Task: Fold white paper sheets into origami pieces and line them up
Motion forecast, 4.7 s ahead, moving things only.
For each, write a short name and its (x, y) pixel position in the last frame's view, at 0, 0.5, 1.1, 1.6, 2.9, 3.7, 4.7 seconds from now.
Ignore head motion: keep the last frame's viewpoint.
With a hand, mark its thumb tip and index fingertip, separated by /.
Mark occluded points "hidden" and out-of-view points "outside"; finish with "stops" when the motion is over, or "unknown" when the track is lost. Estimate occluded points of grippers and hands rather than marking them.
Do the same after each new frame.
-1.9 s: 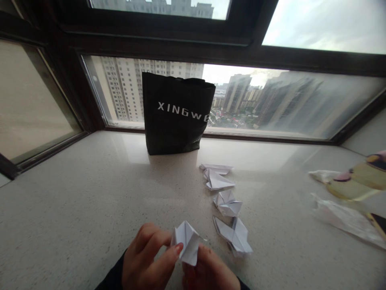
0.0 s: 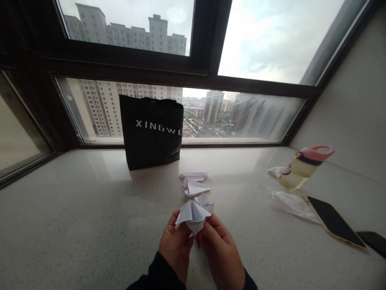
white paper fortune teller: (194, 216) (194, 213) (185, 199) (184, 204) (194, 224) (196, 225) (195, 219)
left hand: (192, 219)/(185, 211) (196, 216)/(191, 207) (186, 205)/(177, 199) (184, 212)/(177, 204) (195, 235)/(190, 229) (199, 238)/(197, 238) (189, 231)/(191, 246)
right hand: (200, 221)/(196, 214) (194, 218)/(201, 220) (194, 213)/(187, 222) (195, 215)/(194, 218) (211, 227)/(205, 222) (203, 231)/(199, 230) (200, 226)/(199, 231)

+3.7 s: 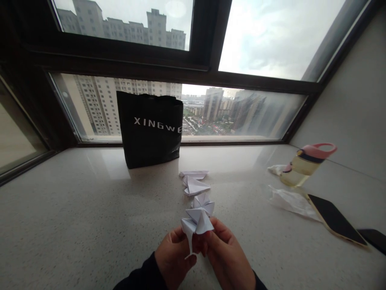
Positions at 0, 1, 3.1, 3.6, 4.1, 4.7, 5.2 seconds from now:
white paper fortune teller: (197, 226) (196, 219) (218, 256) (210, 231) (219, 227) (203, 195) (210, 194)
left hand: (201, 238)/(198, 238) (190, 232)/(192, 247) (220, 268)/(209, 252) (206, 233)/(203, 225) (223, 223)/(221, 216) (204, 200)/(200, 187) (201, 188)/(200, 189)

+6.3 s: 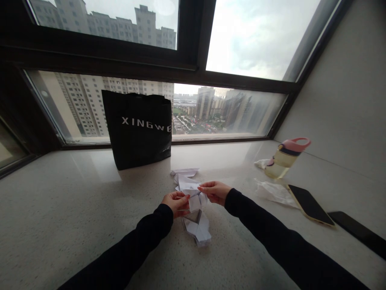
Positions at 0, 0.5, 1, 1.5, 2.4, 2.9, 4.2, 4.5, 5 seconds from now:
left hand: (193, 195)/(186, 197) (193, 194)/(186, 196) (186, 199)/(180, 193) (193, 209)/(195, 192) (191, 204)/(189, 188) (191, 206)/(189, 189) (190, 202)/(189, 187) (187, 197)/(188, 185) (190, 207)/(190, 188)
right hand: (198, 189)/(200, 190) (198, 190)/(199, 191) (198, 193)/(200, 194) (199, 191)/(198, 194) (200, 199)/(197, 193) (196, 200)/(195, 192) (197, 205)/(193, 193) (200, 197)/(195, 192) (204, 191)/(200, 192)

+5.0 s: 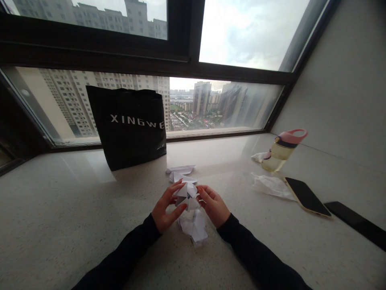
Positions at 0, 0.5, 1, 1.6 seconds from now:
white paper fortune teller: (186, 190) (167, 204) (148, 217) (153, 231)
white paper fortune teller: (188, 205) (170, 224) (143, 241) (148, 255)
left hand: (185, 206)/(184, 187) (161, 223)/(156, 195) (130, 234)/(143, 210) (132, 246)/(143, 218)
right hand: (200, 189)/(196, 190) (178, 204)/(181, 204) (176, 207)/(172, 217) (166, 227)/(168, 225)

